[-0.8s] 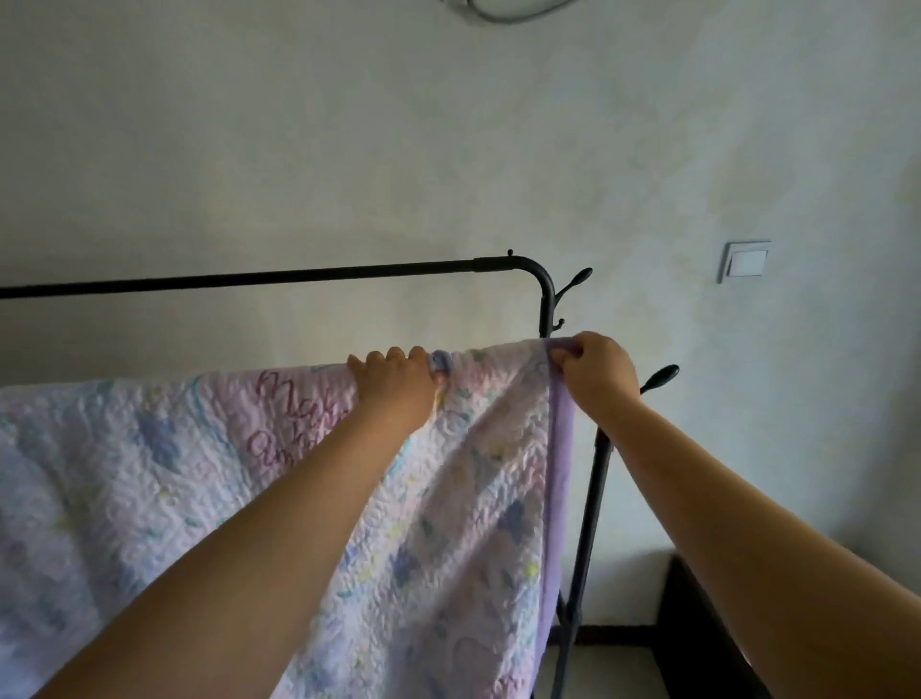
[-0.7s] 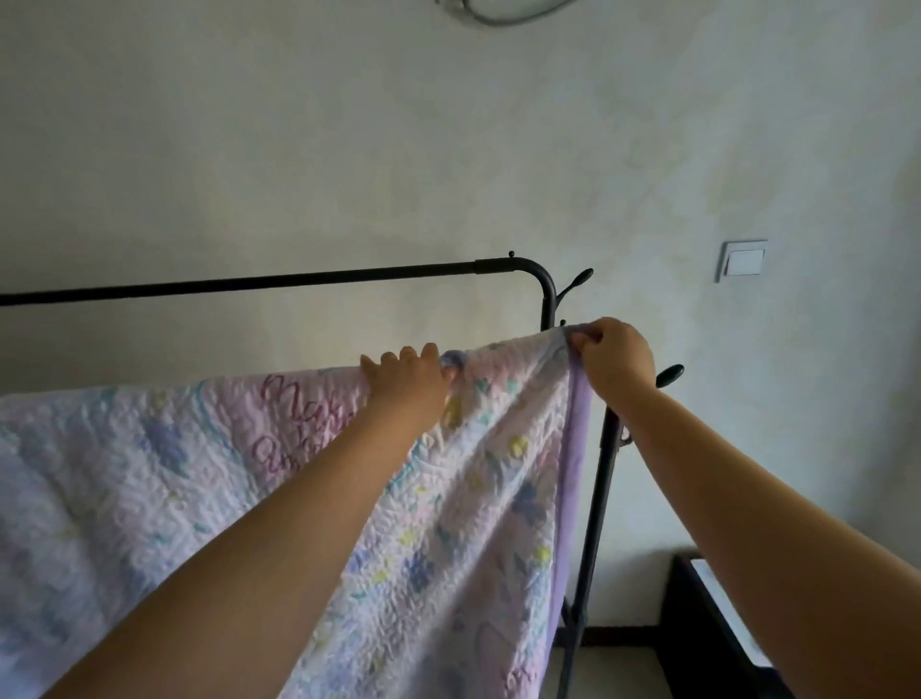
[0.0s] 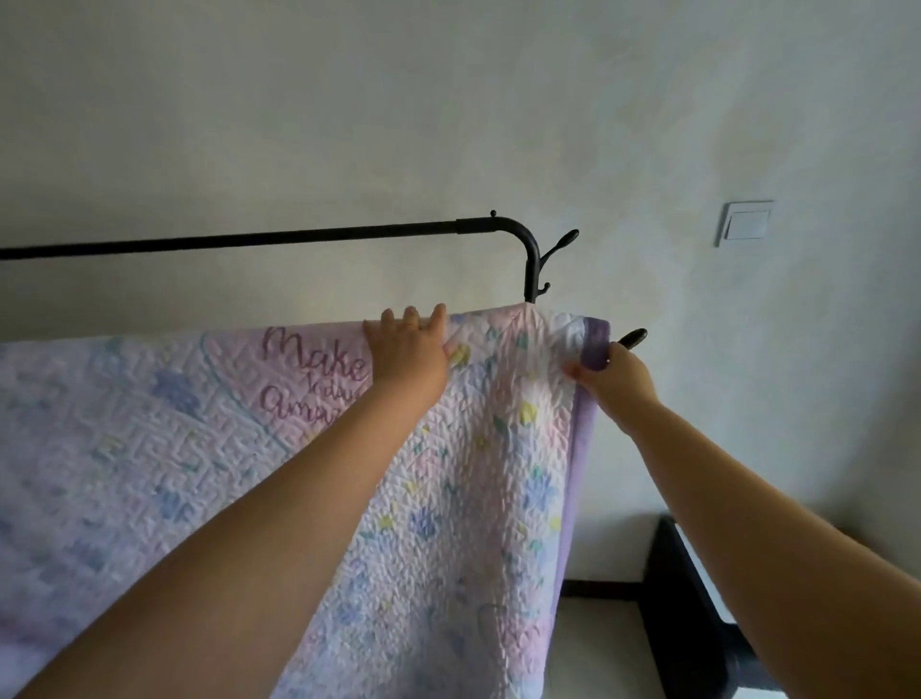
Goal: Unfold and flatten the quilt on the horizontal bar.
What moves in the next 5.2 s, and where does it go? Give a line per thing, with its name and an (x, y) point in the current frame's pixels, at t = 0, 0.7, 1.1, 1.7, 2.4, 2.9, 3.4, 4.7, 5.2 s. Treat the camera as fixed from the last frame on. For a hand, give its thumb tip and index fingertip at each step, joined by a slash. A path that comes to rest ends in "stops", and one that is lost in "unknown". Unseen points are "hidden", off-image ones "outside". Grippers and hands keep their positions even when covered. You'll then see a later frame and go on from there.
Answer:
pastel floral quilt with purple trim: (202, 483) (206, 522) (237, 507) (239, 508) (245, 497) (245, 497) (245, 497) (108, 497) (59, 515)
left hand: (449, 341)/(440, 305) (556, 468)/(535, 445) (526, 517)/(521, 527) (587, 631)/(568, 573) (461, 633)/(453, 557) (111, 688)/(117, 609) outside outside outside
right hand: (564, 364)/(589, 367) (564, 431)/(567, 428) (541, 428)/(549, 419) (583, 489)/(591, 484) (469, 579)/(471, 505) (147, 653)/(162, 560) outside outside outside

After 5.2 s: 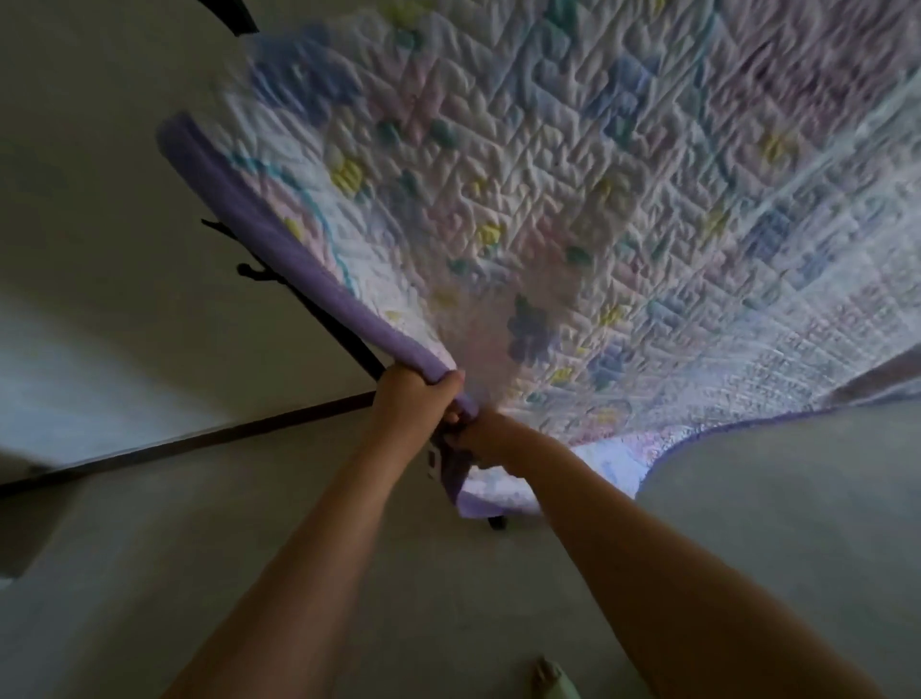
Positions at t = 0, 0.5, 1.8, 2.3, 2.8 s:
pastel floral quilt with purple trim: (648, 259) (657, 275) (771, 222) (842, 215) (908, 230)
left hand: (455, 372)/(443, 389) (397, 364)/(384, 370) (119, 51)/(147, 79) (275, 67)/(280, 44) outside
right hand: (448, 437)/(456, 441) (477, 448)/(482, 420) (364, 71)/outside (420, 119)/(378, 16) outside

